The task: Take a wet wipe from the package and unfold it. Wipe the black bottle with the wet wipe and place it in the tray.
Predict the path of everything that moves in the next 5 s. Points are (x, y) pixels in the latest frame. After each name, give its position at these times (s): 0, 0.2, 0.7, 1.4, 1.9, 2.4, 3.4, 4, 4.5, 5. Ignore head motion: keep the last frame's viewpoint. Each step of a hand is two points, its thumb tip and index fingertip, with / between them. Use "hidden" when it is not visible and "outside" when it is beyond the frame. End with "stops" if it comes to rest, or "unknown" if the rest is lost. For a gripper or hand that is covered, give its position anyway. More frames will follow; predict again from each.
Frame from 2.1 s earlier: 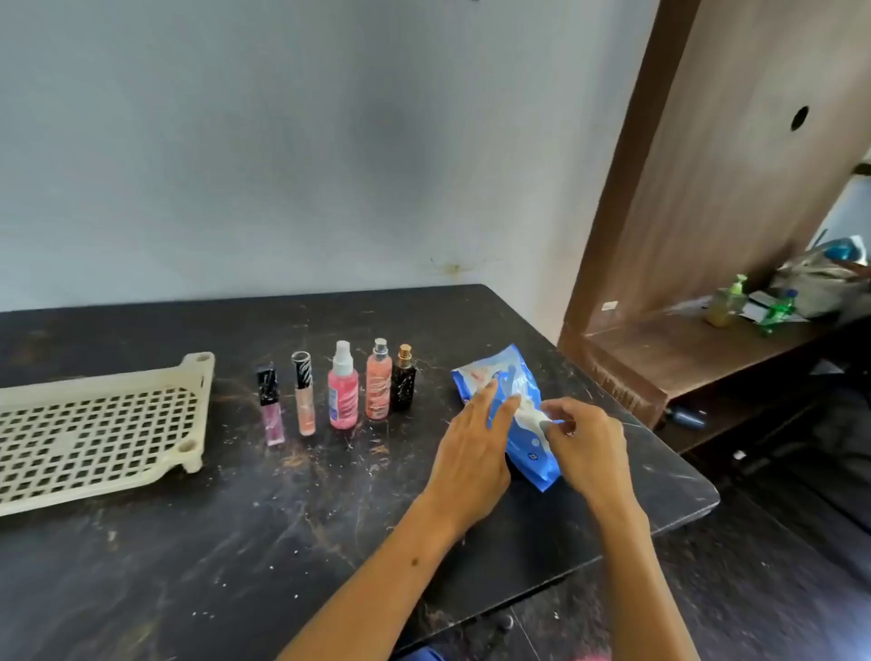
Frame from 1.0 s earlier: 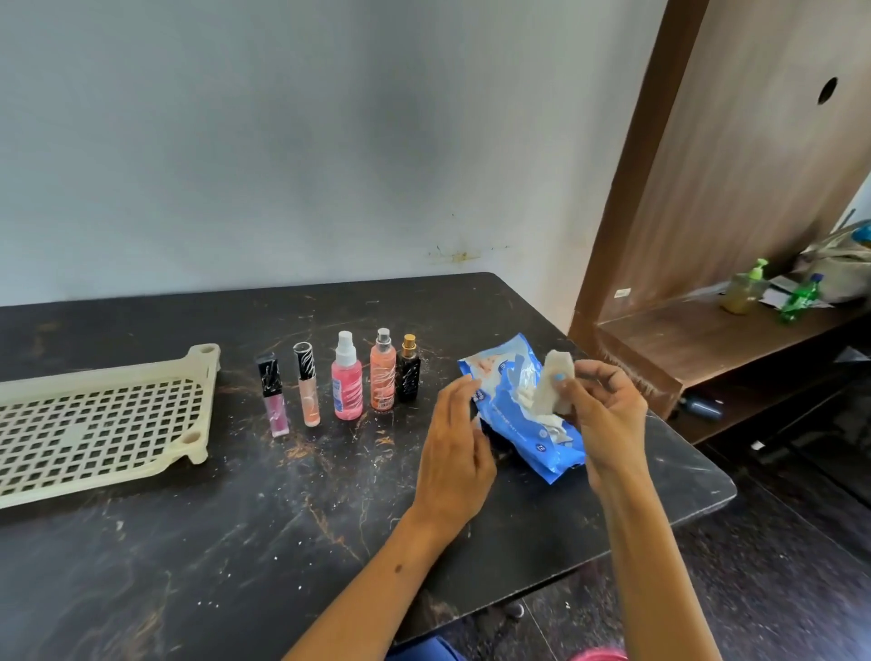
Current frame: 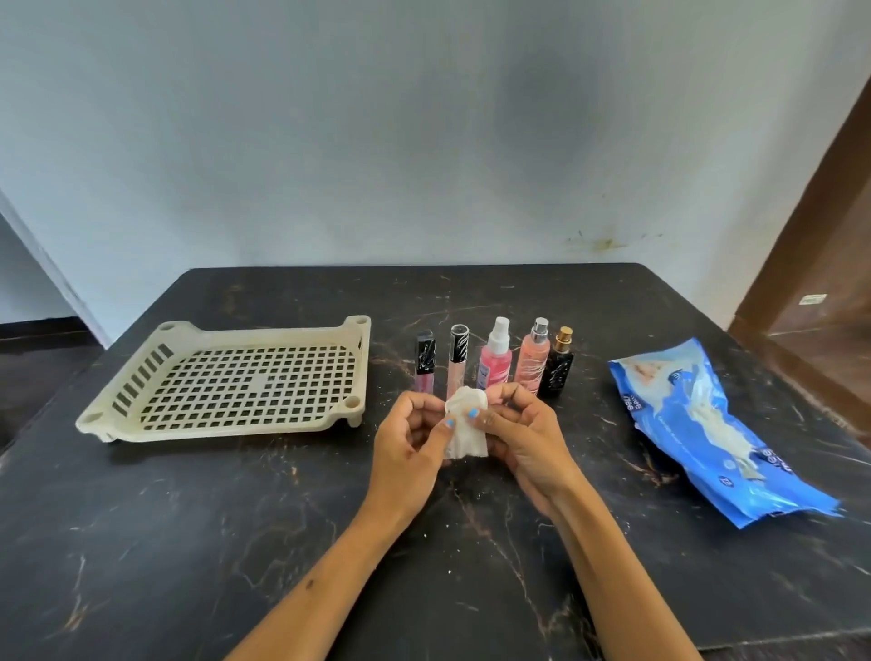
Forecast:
white wet wipe: (465, 423) (464, 426) (459, 432) (597, 333) (592, 347) (485, 407) (411, 419) (411, 434) (400, 429) (412, 404)
black bottle with gold top: (557, 367) (557, 367) (557, 367) (557, 367) (572, 374) (450, 438) (401, 414) (403, 424) stops
left hand: (450, 420)/(448, 412) (443, 417)/(443, 405) (446, 416)/(450, 407) (437, 417)/(445, 408) (439, 416)/(447, 411) (421, 400)/(470, 415) (368, 386)/(425, 388) (372, 394)/(428, 399) (369, 392)/(426, 403) (370, 394)/(428, 393)
right hand: (469, 416)/(480, 401) (466, 419)/(474, 396) (458, 425)/(458, 391) (601, 327)/(599, 323) (583, 325)/(593, 358) (461, 373)/(461, 387) (431, 432)/(414, 416) (434, 435)/(417, 426) (423, 435)/(406, 427) (438, 425)/(419, 405)

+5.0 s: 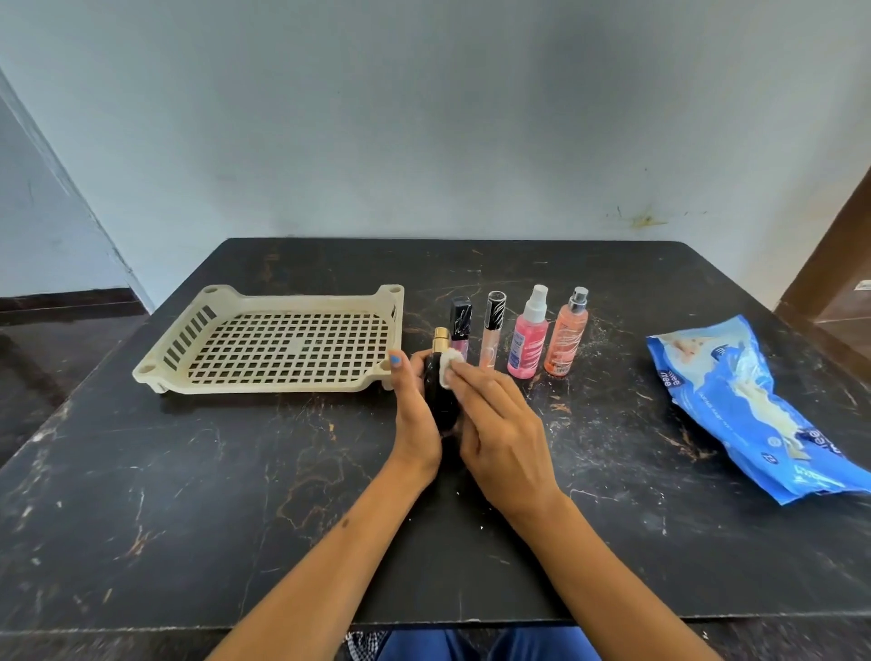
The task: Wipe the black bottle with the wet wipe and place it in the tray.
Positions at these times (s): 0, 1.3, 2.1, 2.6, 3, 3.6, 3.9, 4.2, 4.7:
white wet wipe: (449, 367) (443, 384) (453, 372) (443, 393) (441, 405) (448, 388) (448, 375) (447, 373) (447, 402)
black bottle with gold top: (438, 382) (437, 384) (444, 377) (439, 382) (436, 385) (439, 391) stops
left hand: (413, 350)/(464, 357) (404, 346)/(461, 368) (417, 350)/(475, 355) (402, 352)/(466, 362) (415, 350)/(446, 358) (428, 383)/(456, 376) (439, 388)/(459, 364) (435, 384)/(449, 355) (425, 380)/(449, 355)
right hand: (475, 388)/(456, 368) (463, 400)/(447, 383) (473, 397)/(457, 375) (463, 408)/(447, 394) (457, 413)/(444, 406) (468, 400)/(453, 387) (467, 394)/(454, 373) (468, 399)/(451, 371) (462, 410)/(447, 399)

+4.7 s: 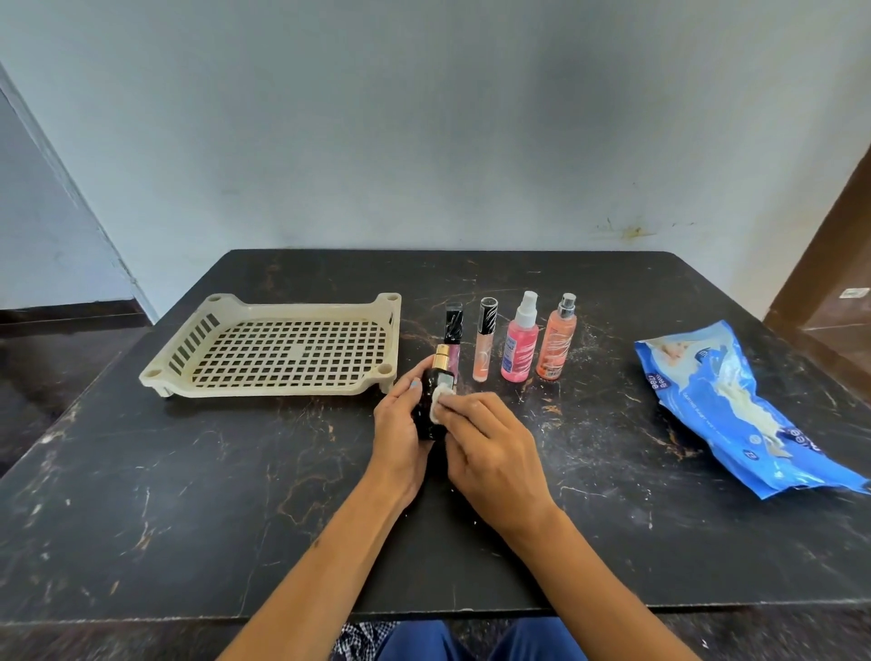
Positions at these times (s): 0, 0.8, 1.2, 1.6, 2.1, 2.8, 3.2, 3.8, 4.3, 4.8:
white wet wipe: (441, 402) (436, 404) (424, 428) (442, 405) (438, 388) (450, 379) (448, 378) (457, 385) (437, 416) (451, 392)
left hand: (420, 382)/(444, 358) (365, 362)/(443, 356) (361, 361)/(438, 356) (364, 363)/(440, 351) (375, 363)/(463, 373) (439, 393)/(452, 364) (439, 390)/(446, 362) (426, 377)/(448, 362) (433, 389)/(441, 361) (433, 388)/(439, 363)
right hand: (455, 410)/(442, 399) (450, 420)/(436, 405) (437, 434)/(426, 428) (450, 422)/(440, 413) (449, 414)/(438, 393) (461, 408)/(453, 379) (462, 407)/(450, 379) (466, 409)/(456, 386) (445, 427)/(434, 420) (461, 412)/(451, 399)

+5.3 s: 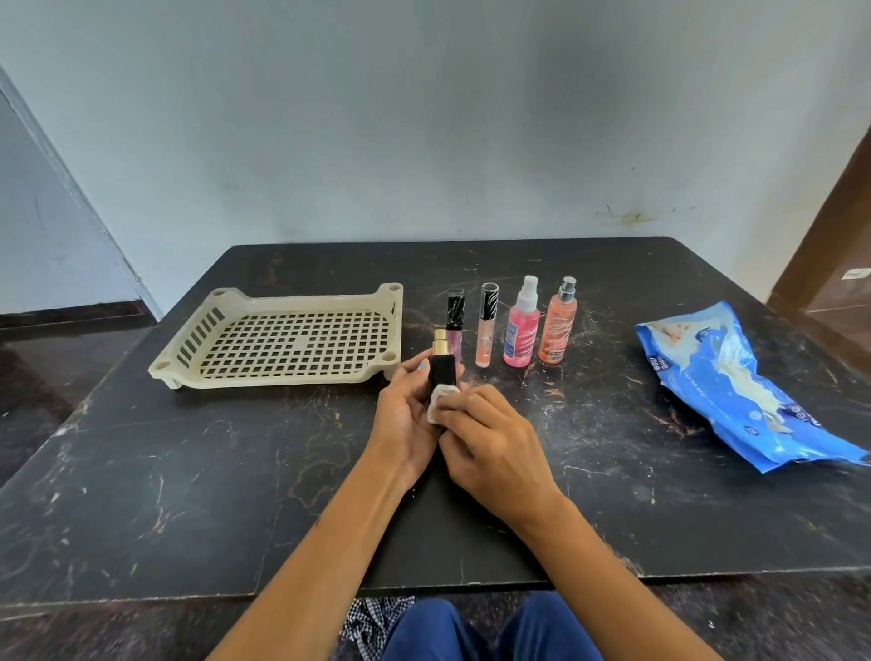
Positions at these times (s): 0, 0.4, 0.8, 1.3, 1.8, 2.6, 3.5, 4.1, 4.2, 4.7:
white wet wipe: (441, 402) (441, 408) (441, 396) (443, 385) (469, 363) (431, 409) (440, 395) (453, 373) (442, 384) (450, 384)
black bottle with gold top: (441, 377) (442, 380) (440, 385) (440, 387) (456, 399) (437, 384) (435, 391) (441, 399) stops
left hand: (430, 365)/(440, 349) (441, 368)/(444, 350) (440, 369)/(455, 359) (438, 362)/(485, 375) (458, 381)/(485, 373) (432, 370)/(486, 386) (426, 368)/(483, 382) (436, 374)/(472, 378) (430, 366)/(476, 382) (432, 367)/(476, 383)
right hand: (455, 411)/(439, 408) (457, 414)/(441, 411) (460, 411)/(443, 395) (460, 405)/(442, 387) (485, 383)/(471, 355) (441, 424)/(430, 419) (460, 412)/(436, 393) (466, 398)/(457, 372) (459, 407)/(445, 384) (463, 401)/(449, 388)

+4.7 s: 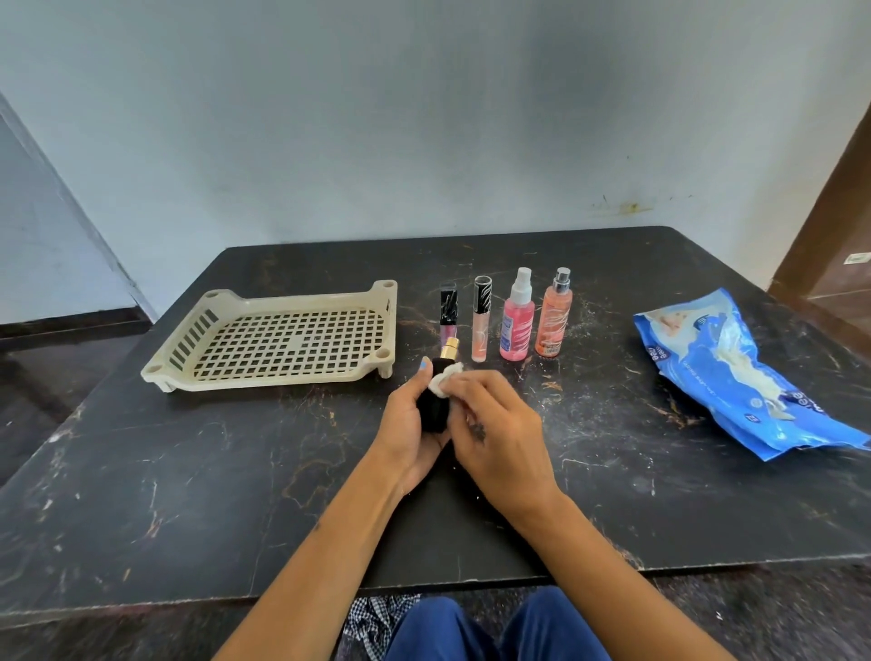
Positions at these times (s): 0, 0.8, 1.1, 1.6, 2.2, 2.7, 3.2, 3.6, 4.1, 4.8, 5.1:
white wet wipe: (444, 379) (455, 367) (458, 365) (465, 360) (445, 389) (473, 362) (448, 382) (449, 379) (458, 369) (426, 404) (449, 368)
black bottle with gold top: (437, 393) (441, 393) (439, 393) (448, 396) (438, 395) (451, 404) (435, 400) (435, 400) (437, 397) (426, 395) (438, 403)
left hand: (426, 362)/(471, 378) (434, 353)/(473, 373) (457, 366)/(474, 372) (463, 365)/(488, 368) (436, 353)/(478, 362) (456, 369)/(488, 379) (427, 363)/(469, 368) (427, 355)/(473, 372) (441, 359)/(475, 377) (415, 360)/(457, 371) (433, 362)/(472, 372)
right hand: (458, 395)/(443, 383) (464, 389)/(453, 367) (459, 395)/(446, 379) (478, 383)/(468, 355) (458, 400)/(447, 387) (485, 378)/(475, 357) (459, 395)/(445, 384) (462, 393)/(448, 381) (469, 383)/(458, 368) (438, 413)/(430, 409) (463, 386)/(452, 372)

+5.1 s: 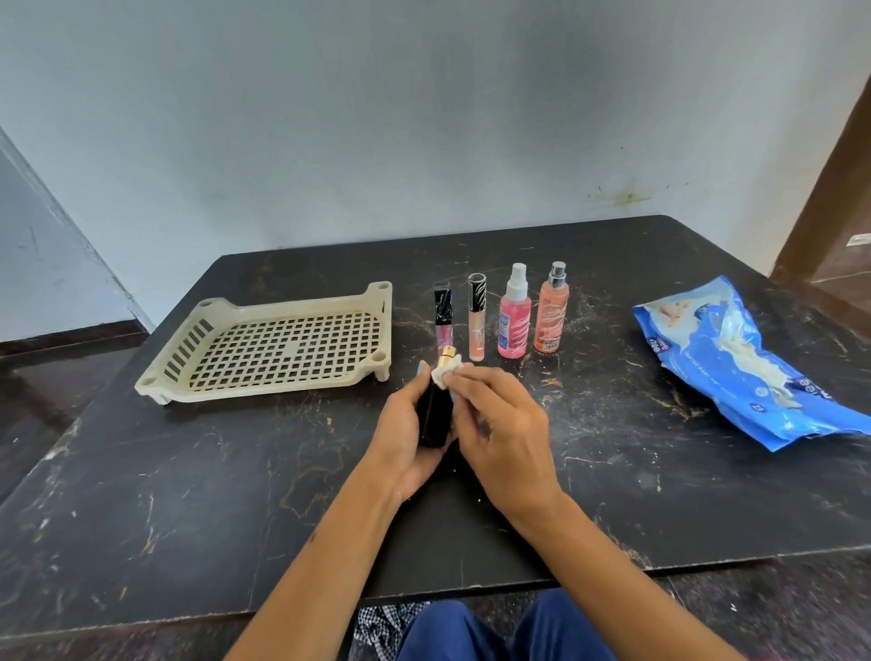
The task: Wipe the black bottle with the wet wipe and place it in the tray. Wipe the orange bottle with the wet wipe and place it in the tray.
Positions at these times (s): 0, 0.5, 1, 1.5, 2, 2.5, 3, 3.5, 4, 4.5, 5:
white wet wipe: (445, 369) (435, 369) (435, 373) (437, 372) (423, 406) (426, 396) (425, 404) (413, 420) stops
black bottle with gold top: (435, 405) (431, 406) (428, 403) (433, 400) (427, 395) (428, 395) (424, 395) (403, 372) (346, 292) (363, 298) (368, 272)
left hand: (429, 363)/(470, 372) (427, 369)/(467, 374) (423, 356)/(467, 369) (429, 359)/(467, 365) (423, 358)/(477, 373) (423, 360)/(469, 370) (416, 358)/(462, 363) (393, 334)/(426, 338) (358, 273)/(355, 260) (371, 286)/(366, 271) (503, 185)/(498, 179)
right hand: (460, 386)/(449, 372) (452, 382)/(434, 367) (452, 392)/(434, 371) (455, 390)/(437, 369) (443, 410)/(425, 406) (446, 401)/(428, 393) (441, 409)/(426, 400) (427, 430)/(410, 424) stops

